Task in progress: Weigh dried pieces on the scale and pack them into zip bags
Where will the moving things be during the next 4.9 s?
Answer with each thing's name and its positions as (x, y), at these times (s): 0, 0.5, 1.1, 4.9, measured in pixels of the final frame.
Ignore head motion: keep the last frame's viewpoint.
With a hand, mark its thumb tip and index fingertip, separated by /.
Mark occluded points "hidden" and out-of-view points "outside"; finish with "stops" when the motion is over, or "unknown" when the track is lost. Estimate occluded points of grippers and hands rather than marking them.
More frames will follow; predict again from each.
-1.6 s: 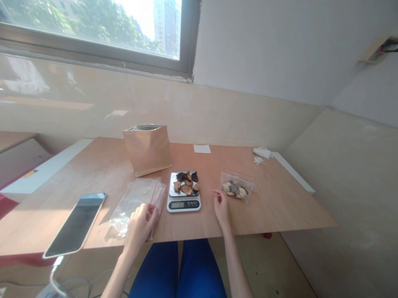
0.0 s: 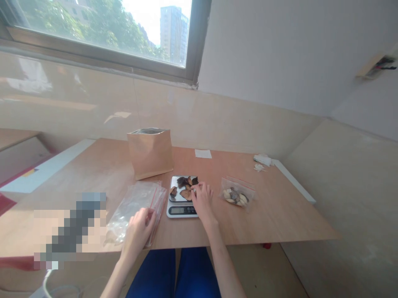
brown paper pouch: (150, 153) (150, 153) (150, 153) (160, 175)
oval brown dried peel: (186, 195) (186, 195) (186, 198) (216, 182)
left hand: (156, 213)/(154, 218) (155, 214)/(154, 218) (156, 213)/(154, 218) (152, 191)/(152, 189)
right hand: (193, 191)/(191, 189) (191, 190)/(190, 187) (189, 200)/(187, 199) (161, 183)/(155, 177)

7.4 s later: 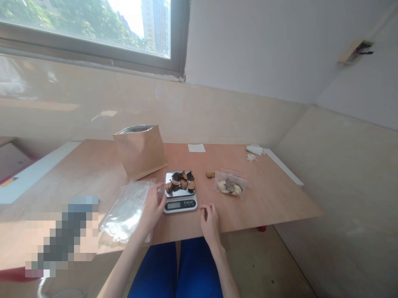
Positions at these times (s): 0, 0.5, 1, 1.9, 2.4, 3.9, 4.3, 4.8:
oval brown dried peel: (210, 175) (210, 175) (210, 175) (210, 175) hidden hidden (210, 172) (185, 190)
small tan dried peel: (183, 184) (183, 184) (183, 184) (184, 176) (205, 181) (207, 184) stops
curled tan and black dried peel: (191, 185) (191, 185) (191, 185) (191, 185) (191, 185) (207, 193) stops
left hand: (165, 194)/(165, 185) (151, 201)/(155, 201) stops
right hand: (204, 208)/(198, 208) (207, 212)/(201, 213) (206, 212)/(200, 214) (182, 171)/(179, 171) (208, 176)/(204, 175) (209, 185)/(204, 176) (209, 172)/(207, 170) (184, 190)/(183, 191)

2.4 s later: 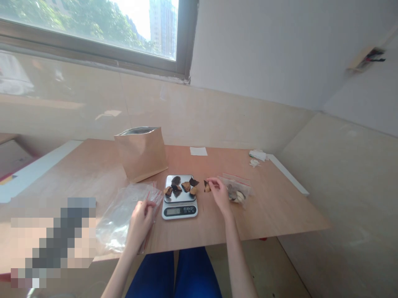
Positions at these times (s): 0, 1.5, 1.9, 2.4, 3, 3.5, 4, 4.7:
oval brown dried peel: hidden hidden (212, 177) (185, 195) (183, 194) (183, 194) (198, 196) hidden
curled tan and black dried peel: (193, 191) (208, 200) (209, 200) (209, 200) (209, 200) (209, 200) (209, 200) (204, 197)
right hand: (210, 181)/(206, 180) (211, 190)/(205, 181) (211, 177)/(209, 175) (185, 195)/(183, 197) (207, 205)/(213, 195) (209, 205)/(213, 196) (199, 203)/(196, 194) (202, 200)/(204, 191)

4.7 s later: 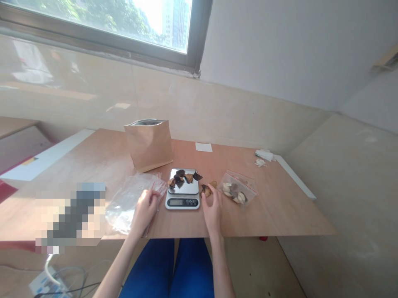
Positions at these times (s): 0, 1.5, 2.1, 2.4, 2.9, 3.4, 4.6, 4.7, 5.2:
brown paper pouch: (149, 146) (149, 146) (149, 146) (149, 146) (149, 146) (150, 145) (157, 170) (157, 169) (159, 166)
curled tan and black dried peel: (206, 191) (190, 192) (190, 191) stops
left hand: (154, 196)/(159, 197) (155, 196)/(159, 197) (155, 196)/(159, 197) (159, 198)/(161, 203) (136, 157)/(145, 156) (139, 125)/(133, 125) (147, 187)/(144, 190) (146, 187)/(144, 189) (145, 162)/(139, 161)
right hand: (205, 193)/(206, 185) (208, 209)/(203, 207) (195, 198)/(192, 192) (196, 195)/(191, 191) (196, 218)/(192, 206) (195, 206)/(193, 193) (150, 174)/(150, 171) (153, 175)/(154, 170) (186, 183)/(179, 183)

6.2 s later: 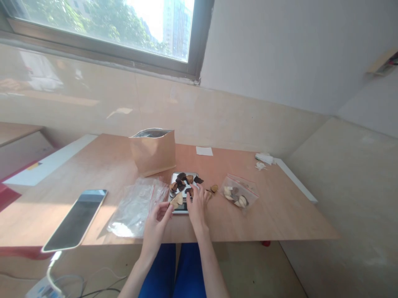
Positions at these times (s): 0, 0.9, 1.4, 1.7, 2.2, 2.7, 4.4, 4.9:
brown paper pouch: (154, 152) (154, 152) (154, 152) (154, 152) (154, 152) (154, 152) (159, 173) (159, 175)
curled tan and black dried peel: (190, 191) (218, 202) (217, 203) (217, 203) (217, 203) (220, 206) stops
pale dried peel: (177, 200) (190, 187) stops
left hand: (173, 206)/(171, 204) (177, 195)/(177, 194) (156, 206)/(159, 205) (156, 206)/(159, 206) (157, 206)/(159, 207) (157, 206)/(160, 206) (147, 182)/(147, 180) (151, 192)/(153, 188)
right hand: (190, 192)/(190, 185) (218, 203)/(218, 195) (218, 204)/(217, 196) (218, 204)/(216, 197) (217, 204)/(215, 198) (200, 196)/(203, 184) (160, 189)/(155, 192) unknown

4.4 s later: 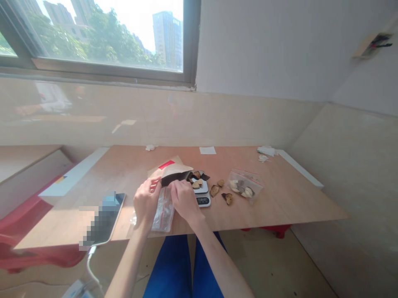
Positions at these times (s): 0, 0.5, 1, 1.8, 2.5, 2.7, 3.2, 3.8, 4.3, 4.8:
brown paper pouch: (169, 172) (169, 174) (170, 176) (170, 168) (161, 153) stops
empty clear zip bag: (156, 211) (156, 211) (156, 211) (156, 211) (156, 211) (156, 211) (156, 211) (152, 203) (153, 203) (156, 202)
round dark-backed dried peel: hidden hidden hidden (187, 195) (194, 189) stops
black triangular dried peel: (205, 176) (205, 176) (205, 176) (205, 176) (205, 176) (205, 176) (205, 176) (205, 176) (206, 176) (216, 168)
left hand: (160, 180)/(160, 179) (164, 189)/(165, 186) (166, 190)/(168, 188) (156, 164)/(155, 162) (160, 200)/(162, 197) (165, 204)/(165, 203) (165, 205)/(162, 204) (162, 205)/(161, 210) (160, 212)/(160, 220) (167, 212)/(166, 221)

